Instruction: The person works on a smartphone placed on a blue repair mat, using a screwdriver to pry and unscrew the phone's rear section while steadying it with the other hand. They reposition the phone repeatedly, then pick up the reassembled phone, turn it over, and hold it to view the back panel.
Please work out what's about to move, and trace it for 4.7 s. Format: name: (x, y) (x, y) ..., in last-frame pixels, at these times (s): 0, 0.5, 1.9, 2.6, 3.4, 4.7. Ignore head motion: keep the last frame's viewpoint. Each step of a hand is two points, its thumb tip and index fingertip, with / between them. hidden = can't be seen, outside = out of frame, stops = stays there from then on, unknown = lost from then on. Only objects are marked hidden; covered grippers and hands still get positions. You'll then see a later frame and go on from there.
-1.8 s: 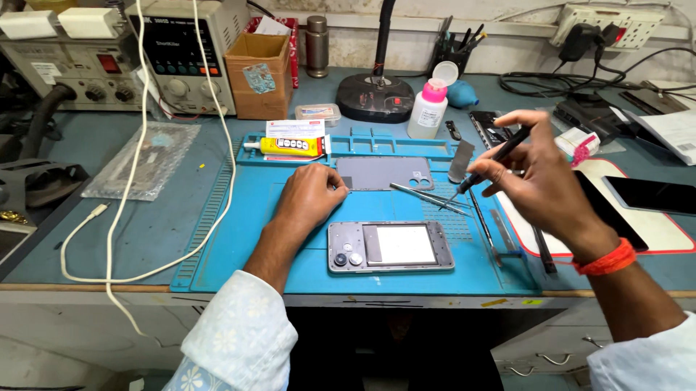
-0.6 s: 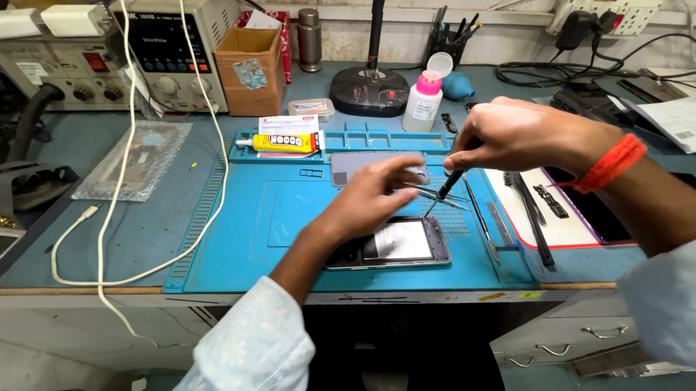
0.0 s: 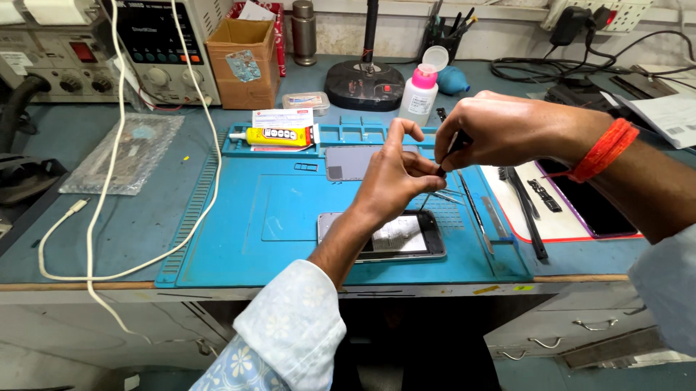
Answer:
left hand: (442, 181)/(418, 142) (447, 181)/(440, 132) (414, 213)/(412, 207) (408, 212)/(414, 206) (409, 214)/(414, 207) (410, 209)/(417, 192)
right hand: (435, 172)/(431, 162) (441, 177)/(428, 168) (428, 172)/(425, 139) stops

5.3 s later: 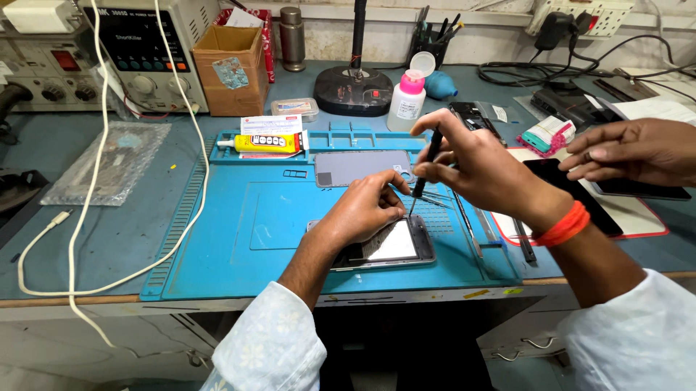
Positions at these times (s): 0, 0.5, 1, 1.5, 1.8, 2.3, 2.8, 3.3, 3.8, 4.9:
black precision screwdriver: (425, 172) (396, 174) (430, 169) (428, 172) (429, 171) (426, 173) (426, 173) (427, 173) (424, 174) (470, 168)
left hand: (400, 212)/(404, 194) (398, 211)/(407, 189) (401, 213)/(408, 195) (402, 212)/(408, 195) (402, 214)/(410, 197) (395, 210)/(405, 188) (393, 211)/(406, 188) (392, 210)/(406, 187) (388, 210)/(404, 187) (390, 226)/(401, 218)
right hand: (417, 169)/(419, 133) (394, 183)/(395, 156) (431, 181)/(429, 127) (426, 168)/(429, 145) (425, 169)/(440, 141) (419, 167)/(426, 138) (421, 169)/(427, 147) (424, 170)/(435, 144) (419, 173)/(430, 143) (465, 164)/(492, 137)

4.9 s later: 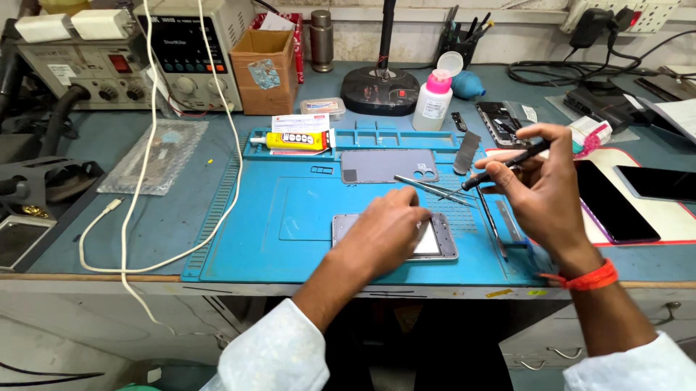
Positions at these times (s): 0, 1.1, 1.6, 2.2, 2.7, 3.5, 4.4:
black precision screwdriver: (496, 168) (482, 192) (486, 192) (499, 194) (482, 197) (467, 191) (464, 196)
left hand: (412, 225)/(424, 217) (344, 189)/(340, 185) (390, 200)/(385, 194) (438, 238)/(442, 202) (440, 243)/(454, 210) (426, 232)/(442, 196) (338, 178)/(344, 174)
right hand: (490, 164)/(520, 137) (480, 187)/(506, 164) (487, 186)/(514, 161) (496, 192)/(523, 159) (481, 204)/(493, 161) (470, 200)/(471, 165) (449, 197)/(455, 172)

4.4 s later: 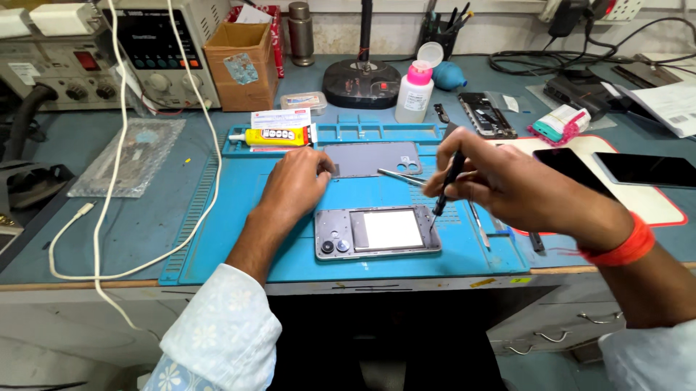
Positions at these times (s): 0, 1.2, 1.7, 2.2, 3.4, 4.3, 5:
black precision screwdriver: (447, 188) (449, 190) (443, 187) (464, 164) (448, 177) (445, 182) (444, 184)
left hand: (324, 174)/(329, 170) (356, 175)/(351, 169) (422, 221)/(421, 194) (423, 216)/(417, 192) (372, 187)/(386, 164) (338, 182)/(334, 178) (338, 182)/(333, 176)
right hand: (433, 189)/(438, 164) (440, 190)/(458, 157) (436, 188)/(447, 151) (462, 164)/(483, 126) (438, 176)/(437, 152) (434, 183)/(440, 165) (437, 180)/(441, 159)

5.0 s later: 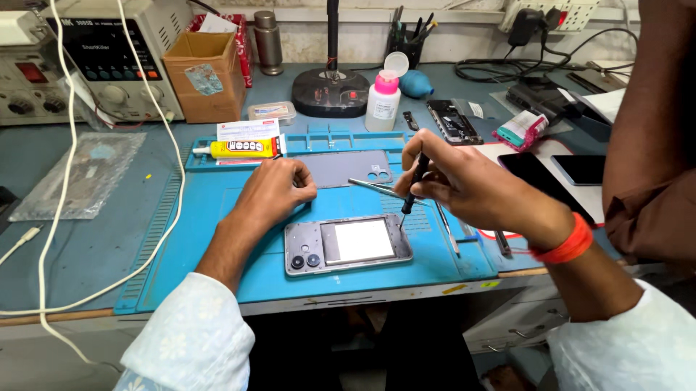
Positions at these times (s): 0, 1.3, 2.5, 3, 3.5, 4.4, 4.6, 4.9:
black precision screwdriver: (413, 191) (407, 192) (402, 195) (414, 181) (414, 182) (412, 179) (411, 177) (407, 175)
left hand: (312, 191)/(306, 185) (368, 227)/(376, 211) (371, 228)/(376, 209) (376, 229)/(381, 203) (375, 225)/(377, 200) (393, 213)/(402, 182) (388, 213)/(399, 179) (387, 210)/(393, 180)
right hand: (406, 187)/(409, 166) (395, 195)/(403, 162) (403, 192)/(396, 165) (408, 180)/(421, 144) (415, 189)/(419, 153) (407, 179)/(409, 143) (405, 180)/(404, 146) (402, 174)/(402, 142)

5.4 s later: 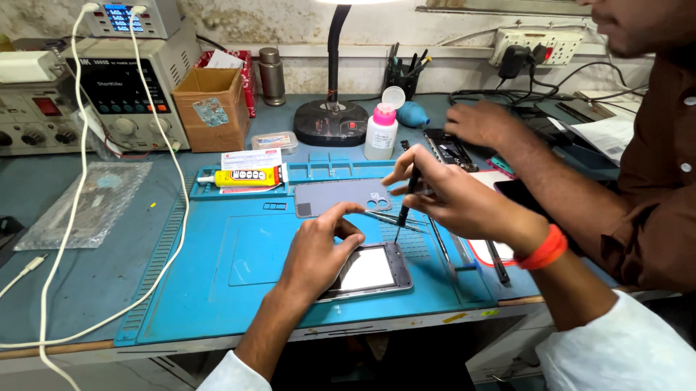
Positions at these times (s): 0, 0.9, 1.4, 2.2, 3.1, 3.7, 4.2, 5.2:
black precision screwdriver: (407, 202) (409, 202) (405, 201) (405, 202) (404, 204) (451, 196) (443, 224) (437, 241)
left hand: (360, 238)/(364, 212) (368, 241)/(370, 217) (380, 244)/(384, 222) (383, 242)/(389, 229) (379, 243)/(389, 233) (378, 256)/(395, 248) (400, 270)/(403, 222) (401, 290)/(411, 246)
right hand: (397, 202)/(396, 177) (404, 199)/(414, 175) (399, 200)/(411, 175) (406, 201)/(403, 177) (393, 206)/(402, 172) (446, 198)/(467, 163) (444, 228)/(463, 184) (434, 252)/(437, 211)

